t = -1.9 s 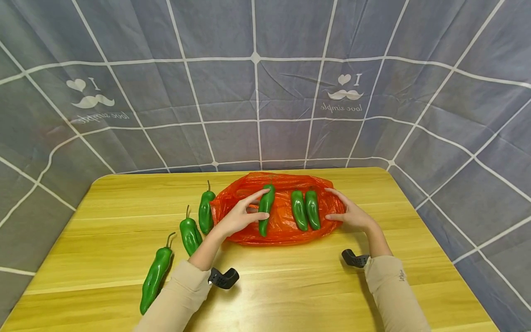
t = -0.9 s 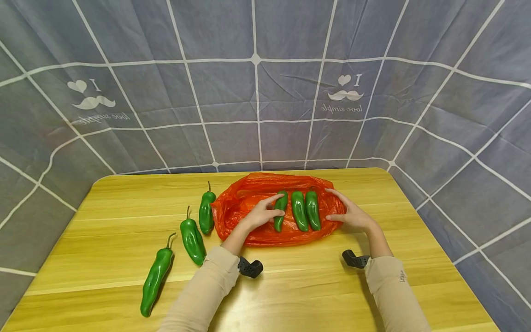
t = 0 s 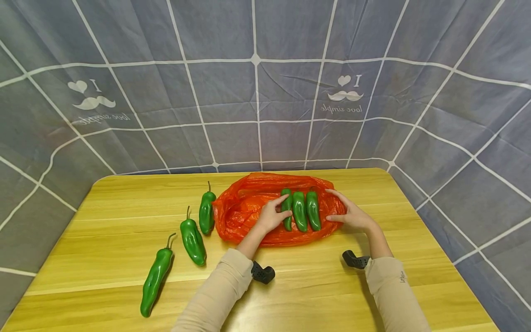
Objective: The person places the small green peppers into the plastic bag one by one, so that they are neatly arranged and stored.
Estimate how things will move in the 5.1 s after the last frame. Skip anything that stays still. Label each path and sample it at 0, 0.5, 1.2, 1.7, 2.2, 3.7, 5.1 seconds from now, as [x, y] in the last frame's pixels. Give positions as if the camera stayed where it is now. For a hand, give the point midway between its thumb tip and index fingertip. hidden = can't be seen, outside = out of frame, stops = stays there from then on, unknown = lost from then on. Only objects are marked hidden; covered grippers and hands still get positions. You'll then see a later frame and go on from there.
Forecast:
left hand: [288, 203] [288, 204] [287, 202] [274, 212] [243, 227] [150, 267] [157, 269]

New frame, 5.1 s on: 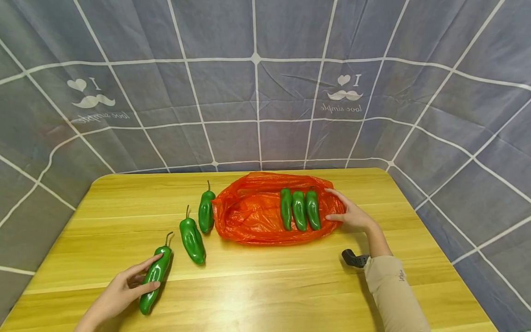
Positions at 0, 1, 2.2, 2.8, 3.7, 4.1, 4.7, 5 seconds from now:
small green pepper: [155, 279] [176, 239] [256, 219] [269, 215] [272, 210] stops
left hand: [157, 268] [175, 233] [256, 212] [270, 208] [273, 202] stops

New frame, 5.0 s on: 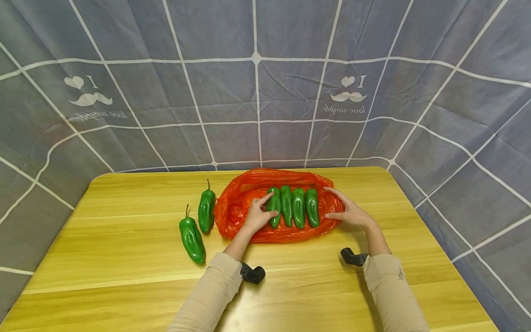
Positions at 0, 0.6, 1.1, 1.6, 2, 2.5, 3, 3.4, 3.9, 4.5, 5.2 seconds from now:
left hand: [273, 203] [274, 203] [273, 202] [256, 209] [228, 213] [195, 215] [183, 224] [185, 233] [189, 234] [188, 236] [184, 235]

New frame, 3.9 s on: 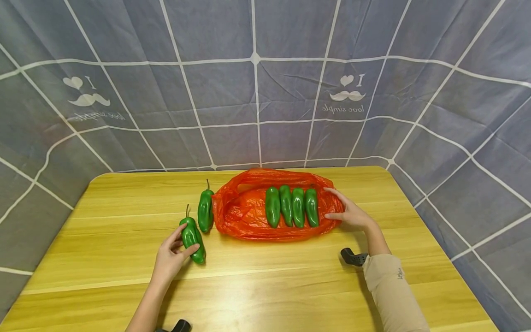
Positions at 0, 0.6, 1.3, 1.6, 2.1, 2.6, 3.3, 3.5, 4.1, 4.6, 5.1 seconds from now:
small green pepper: [192, 240] [192, 241] [187, 240] [186, 235] [190, 217] [222, 206] [258, 211] [258, 211] [257, 213] [259, 206] [260, 205]
left hand: [188, 235] [187, 236] [184, 236] [181, 230] [185, 213] [218, 202] [258, 206] [258, 205] [257, 208] [259, 201] [260, 200]

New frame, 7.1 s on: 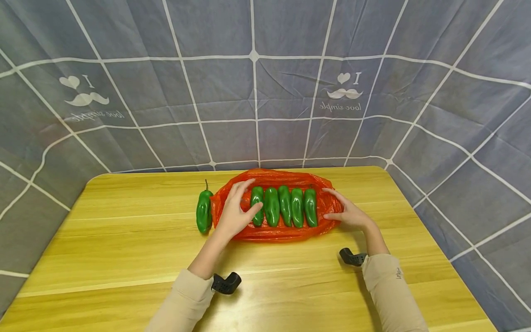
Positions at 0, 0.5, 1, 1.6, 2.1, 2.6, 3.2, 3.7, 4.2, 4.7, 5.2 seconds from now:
small green pepper: [204, 211] [204, 211] [204, 211] [203, 212] [200, 211] [195, 207] [194, 190] [226, 198] [247, 210] [249, 215] [244, 212]
left hand: [256, 191] [207, 184] [198, 196] [203, 202] [199, 203] [192, 199] [189, 182] [223, 189] [247, 201] [251, 206] [244, 203]

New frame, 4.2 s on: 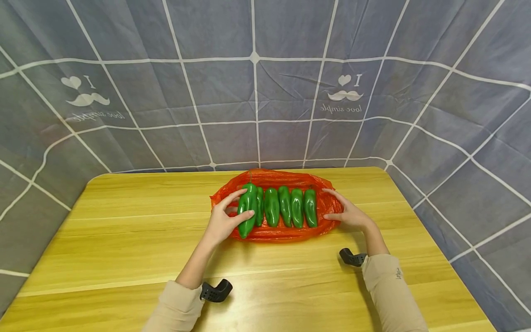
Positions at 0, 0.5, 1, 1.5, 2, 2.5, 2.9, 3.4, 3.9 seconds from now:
small green pepper: [247, 210] [249, 216] [244, 212] [243, 208] [242, 204] [243, 202] stops

